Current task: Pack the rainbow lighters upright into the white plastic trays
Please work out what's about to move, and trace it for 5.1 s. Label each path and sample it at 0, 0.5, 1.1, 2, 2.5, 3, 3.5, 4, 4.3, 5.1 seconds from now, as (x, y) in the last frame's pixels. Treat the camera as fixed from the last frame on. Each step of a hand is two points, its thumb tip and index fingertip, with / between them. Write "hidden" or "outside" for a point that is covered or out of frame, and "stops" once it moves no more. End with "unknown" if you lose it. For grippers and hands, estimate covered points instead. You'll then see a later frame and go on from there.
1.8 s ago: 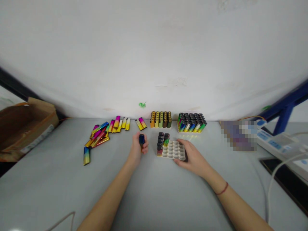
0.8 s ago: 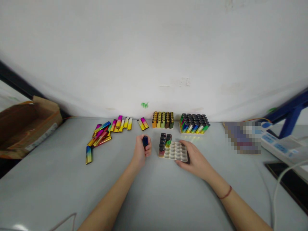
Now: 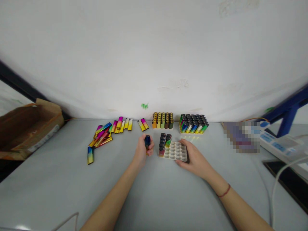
blue-gold gradient lighter: (147, 141) (154, 138) (170, 144) (169, 144) (169, 143) (169, 139) (168, 145) stops
silver-gold gradient lighter: (130, 124) (130, 124) (130, 124) (130, 124) (130, 124) (130, 124) (130, 124) (132, 134) (131, 134) (150, 136)
left hand: (147, 132)/(150, 140) (150, 134)/(149, 131) (171, 147)/(174, 142) (170, 143)/(172, 140) (169, 143)/(172, 141) (169, 144)/(171, 142) (136, 132)/(138, 128) (134, 134)/(133, 130) (132, 136)/(131, 133) (150, 132)/(152, 135)

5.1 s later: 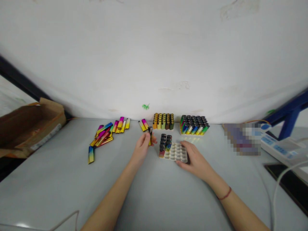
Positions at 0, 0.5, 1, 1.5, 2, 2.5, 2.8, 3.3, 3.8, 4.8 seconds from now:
silver-gold gradient lighter: (151, 136) (151, 143) (147, 142) (147, 142) (148, 143) (148, 143) (149, 142) (161, 143) (169, 153) (168, 149)
left hand: (151, 133)/(153, 136) (152, 133)/(154, 134) (144, 130)/(151, 141) (146, 134)/(148, 147) (147, 133)/(150, 147) (148, 134)/(151, 147) (148, 133)/(153, 143) (160, 144)/(162, 137) (168, 154)/(171, 149) (166, 150)/(168, 144)

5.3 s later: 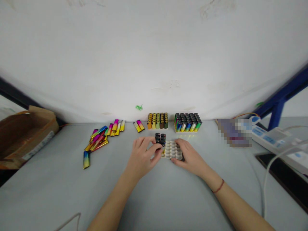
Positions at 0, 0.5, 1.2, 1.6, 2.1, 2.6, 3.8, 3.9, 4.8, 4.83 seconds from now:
magenta-gold gradient lighter: (141, 125) (141, 125) (139, 136) (139, 137) (144, 142) (141, 142) (144, 144) (144, 144) (144, 139) (146, 142)
silver-gold gradient lighter: (137, 127) (137, 127) (134, 133) (133, 135) (131, 138) stops
left hand: (161, 149)/(162, 147) (140, 131)/(142, 126) (141, 138)/(141, 135) (138, 136)/(140, 137) (141, 130)/(147, 140) (139, 133)/(143, 143) (144, 137)/(145, 147) (144, 138)/(145, 147) (145, 144)/(145, 139) (146, 146)/(147, 141)

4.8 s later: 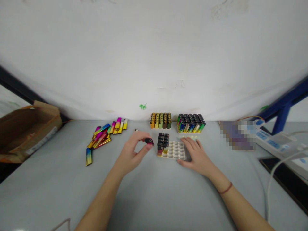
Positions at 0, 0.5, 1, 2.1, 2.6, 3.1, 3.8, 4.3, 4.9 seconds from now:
magenta-gold gradient lighter: (149, 141) (165, 159) (166, 155) (165, 152) stops
blue-gold gradient lighter: (89, 157) (89, 157) (89, 157) (89, 157) (89, 157) (109, 144) (131, 130) (147, 135) (148, 140)
pile of rainbow lighters: (106, 132) (106, 132) (106, 132) (107, 132) (112, 134) (117, 137) stops
left hand: (150, 145)/(151, 140) (164, 160)/(166, 156) (164, 155)/(166, 153) (107, 126)/(99, 124) unknown

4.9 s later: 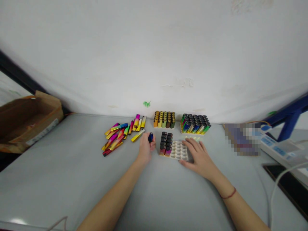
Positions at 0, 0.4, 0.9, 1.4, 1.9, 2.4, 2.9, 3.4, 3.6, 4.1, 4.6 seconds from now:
silver-gold gradient lighter: (138, 135) (138, 135) (138, 135) (138, 135) (138, 135) (138, 135) (138, 135) (142, 132) (143, 134) (145, 130) (150, 140)
blue-gold gradient lighter: (151, 138) (149, 138) (149, 137) (150, 128) (177, 133) (175, 135) (174, 138) stops
left hand: (150, 129)/(152, 140) (148, 129)/(152, 140) (147, 130)/(152, 139) (150, 126)/(151, 125) (179, 135)/(179, 133) (175, 136)/(175, 134) (177, 134)/(174, 137) (142, 130)/(141, 130) (144, 134)/(142, 132) (151, 131)/(148, 132) (148, 130)/(152, 140)

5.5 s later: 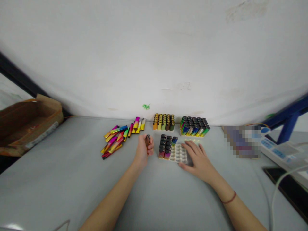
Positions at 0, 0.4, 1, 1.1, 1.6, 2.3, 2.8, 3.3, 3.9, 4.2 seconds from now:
silver-gold gradient lighter: (148, 141) (148, 141) (148, 130) (150, 131) (177, 142) (175, 143) (183, 156) (185, 153) (181, 140) (178, 142)
left hand: (147, 133)/(149, 143) (148, 134)/(150, 142) (150, 131)/(150, 129) (150, 132)/(150, 126) (175, 145)/(179, 140) (173, 144)/(177, 140) (176, 156)/(182, 153) (184, 155)/(184, 162) (179, 142)/(182, 139) (176, 144)/(176, 142)

